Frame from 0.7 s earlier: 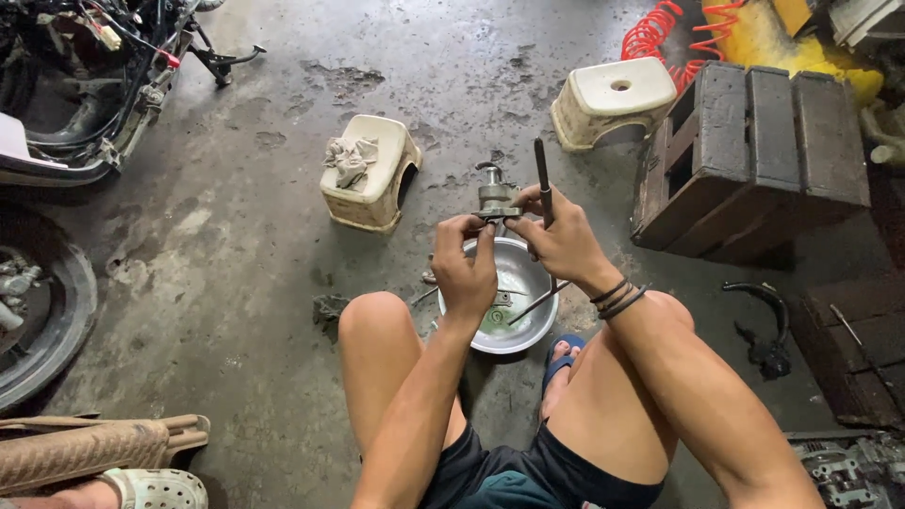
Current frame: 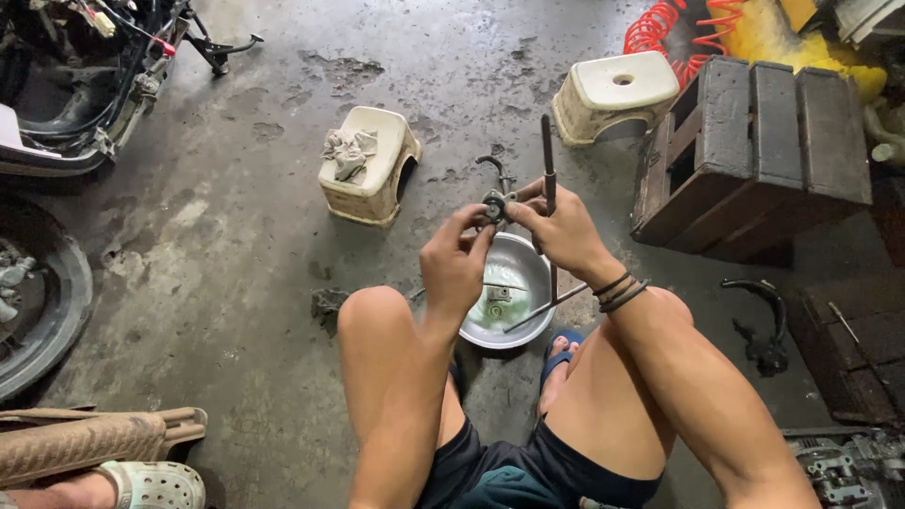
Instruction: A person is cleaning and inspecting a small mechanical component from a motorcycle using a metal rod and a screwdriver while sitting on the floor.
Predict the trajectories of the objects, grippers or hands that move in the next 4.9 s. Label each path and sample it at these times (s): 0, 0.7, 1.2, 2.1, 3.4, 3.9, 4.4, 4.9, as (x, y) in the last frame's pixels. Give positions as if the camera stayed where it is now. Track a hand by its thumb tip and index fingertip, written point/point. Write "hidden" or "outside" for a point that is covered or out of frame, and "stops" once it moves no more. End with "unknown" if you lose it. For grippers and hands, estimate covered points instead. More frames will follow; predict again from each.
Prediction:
small gray metal engine component: (495, 209) (493, 228) (494, 230) (493, 209) (493, 204) (492, 217) (481, 214) (464, 210)
left hand: (491, 227)/(485, 207) (482, 223)/(480, 222) (478, 223)/(479, 220) (488, 225)/(474, 213) (489, 226)/(486, 201) (474, 219)/(475, 207) (465, 218)/(469, 209) (443, 214)/(443, 208)
right hand: (508, 197)/(517, 192) (504, 211)/(505, 220) (503, 208)/(506, 220) (514, 198)/(515, 196) (510, 195)/(510, 197) (515, 191)/(510, 199) (506, 211)/(502, 201) (499, 214)/(496, 222)

